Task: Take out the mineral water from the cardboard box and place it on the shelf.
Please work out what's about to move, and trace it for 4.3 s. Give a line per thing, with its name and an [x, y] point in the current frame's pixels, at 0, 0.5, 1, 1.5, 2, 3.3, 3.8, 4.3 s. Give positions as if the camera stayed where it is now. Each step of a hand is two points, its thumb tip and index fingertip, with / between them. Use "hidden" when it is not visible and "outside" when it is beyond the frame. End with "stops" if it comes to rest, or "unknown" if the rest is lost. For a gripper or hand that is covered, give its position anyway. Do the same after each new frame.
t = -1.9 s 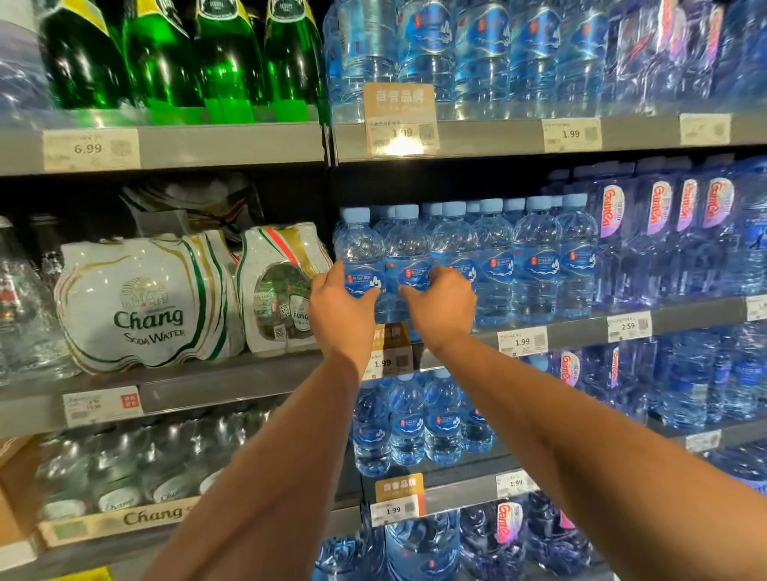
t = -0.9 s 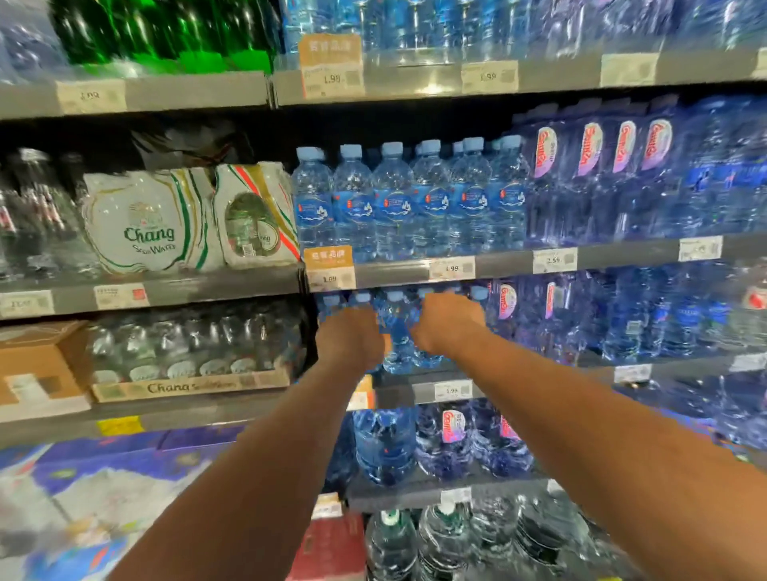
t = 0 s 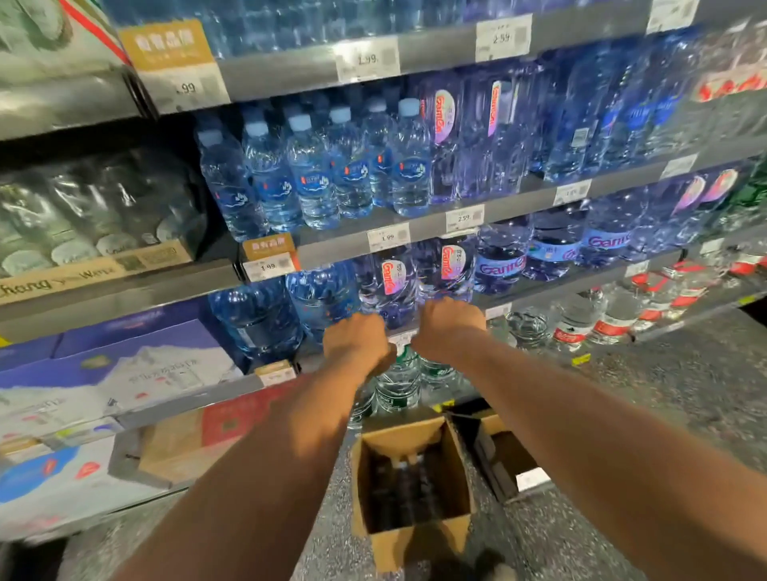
blue-label water bottle: [404, 489] [404, 489] [404, 489] [408, 493] [413, 492] [339, 427] [288, 371] [319, 250]
blue-label water bottle: [424, 485] [424, 485] [424, 485] [431, 488] [436, 490] [380, 412] [346, 353] [375, 234]
left hand: [381, 340]/[376, 333] [431, 390]/[422, 385] [410, 470]/[407, 471] [414, 505]/[402, 496] [426, 497]/[410, 493] [361, 433]/[347, 424] [313, 368]/[295, 352] [349, 255]/[317, 241]
right hand: [417, 330]/[426, 318] [440, 381]/[446, 378] [426, 466]/[431, 467] [426, 503]/[438, 495] [427, 505]/[439, 498] [362, 447]/[366, 427] [315, 390]/[322, 363] [359, 272]/[371, 234]

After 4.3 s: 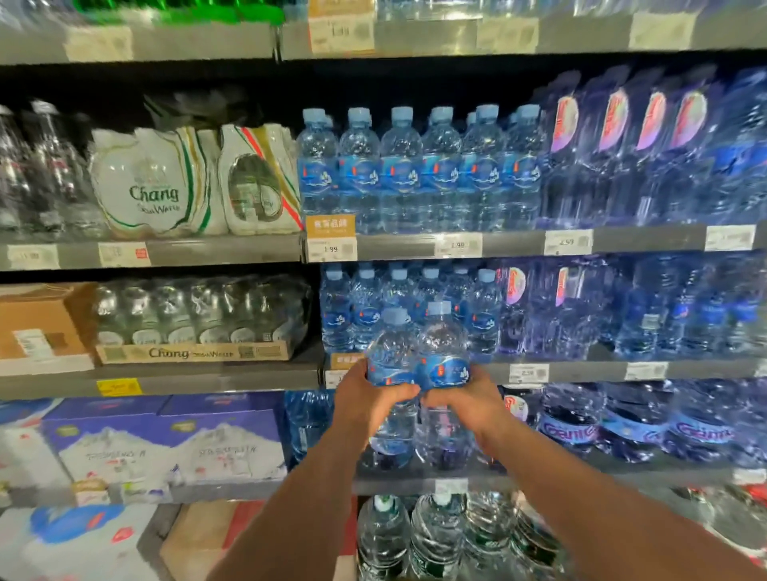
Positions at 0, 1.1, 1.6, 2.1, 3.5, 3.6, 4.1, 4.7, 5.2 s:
blue-label water bottle: [393, 377] [420, 296] [419, 312] stops
blue-label water bottle: [442, 374] [459, 303] [455, 311] stops
left hand: [418, 388]/[394, 370] [435, 314]/[420, 291] [433, 328]/[410, 302] [431, 323]/[400, 304] [426, 335]/[402, 315] [426, 340]/[404, 320] [426, 339]/[401, 323] [411, 368]/[402, 356] [404, 432]/[396, 427]
right hand: [423, 405]/[439, 374] [442, 328]/[467, 302] [439, 333]/[462, 317] [436, 328]/[463, 311] [439, 331]/[461, 328] [441, 332]/[464, 328] [443, 331]/[467, 329] [469, 373]/[472, 358] [445, 432]/[449, 414]

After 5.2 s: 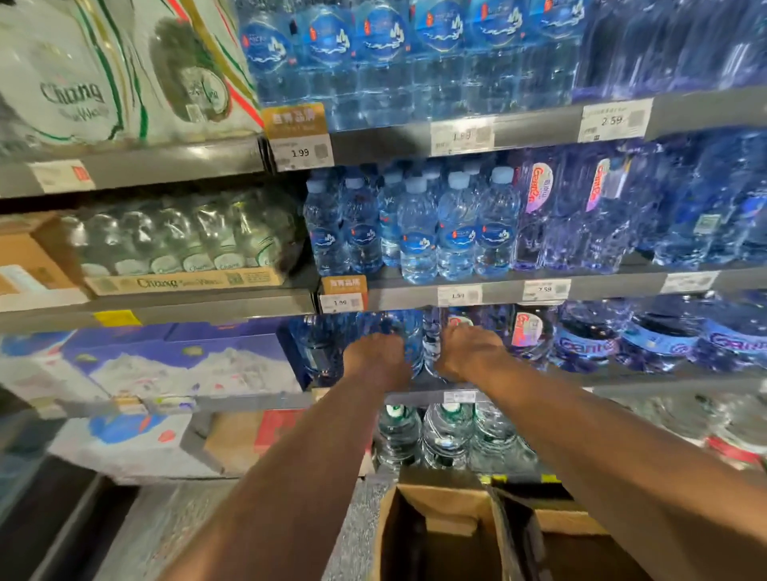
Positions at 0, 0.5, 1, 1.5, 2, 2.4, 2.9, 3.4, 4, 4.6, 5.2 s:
blue-label water bottle: hidden [416, 559] [416, 559] [416, 559] [417, 562] [414, 557] [431, 539] [434, 532] [390, 522] [325, 473] [364, 320]
left hand: [399, 359]/[392, 352] [405, 465]/[399, 447] [438, 507]/[432, 495] [435, 563]/[430, 560] outside/[405, 572] [426, 576]/[404, 569] [446, 550]/[419, 551] [455, 547]/[428, 543] [374, 521]/[379, 529] [258, 447]/[316, 457] [320, 284]/[363, 317]
right hand: [444, 357]/[451, 338] [447, 471]/[449, 464] [472, 500]/[469, 468] [456, 565]/[461, 567] outside outside [443, 580]/[451, 556] [437, 579]/[439, 553] outside/[391, 541] [301, 524]/[330, 482] [349, 336]/[365, 319]

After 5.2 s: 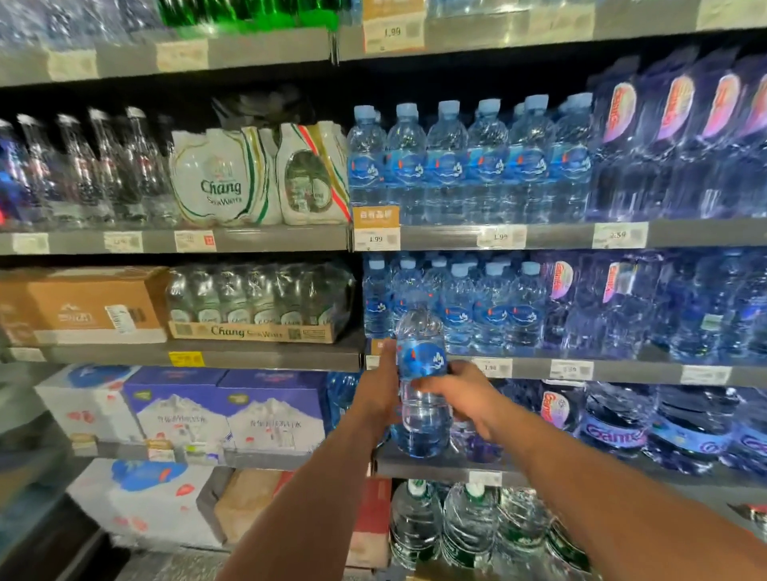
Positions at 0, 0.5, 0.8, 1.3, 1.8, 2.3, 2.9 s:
blue-label water bottle: [421, 371] [427, 321] [420, 308] [422, 295] [423, 294] [423, 302] [423, 309]
left hand: [390, 337]/[418, 370] [405, 292]/[408, 325] [397, 273]/[411, 300] [396, 260]/[406, 288] [399, 260]/[409, 290] [398, 266]/[406, 298] [400, 278]/[409, 301]
right hand: [409, 382]/[421, 370] [415, 333]/[433, 327] [405, 318]/[424, 314] [404, 301]/[430, 292] [405, 302]/[425, 294] [408, 313]/[435, 290] [416, 323]/[434, 304]

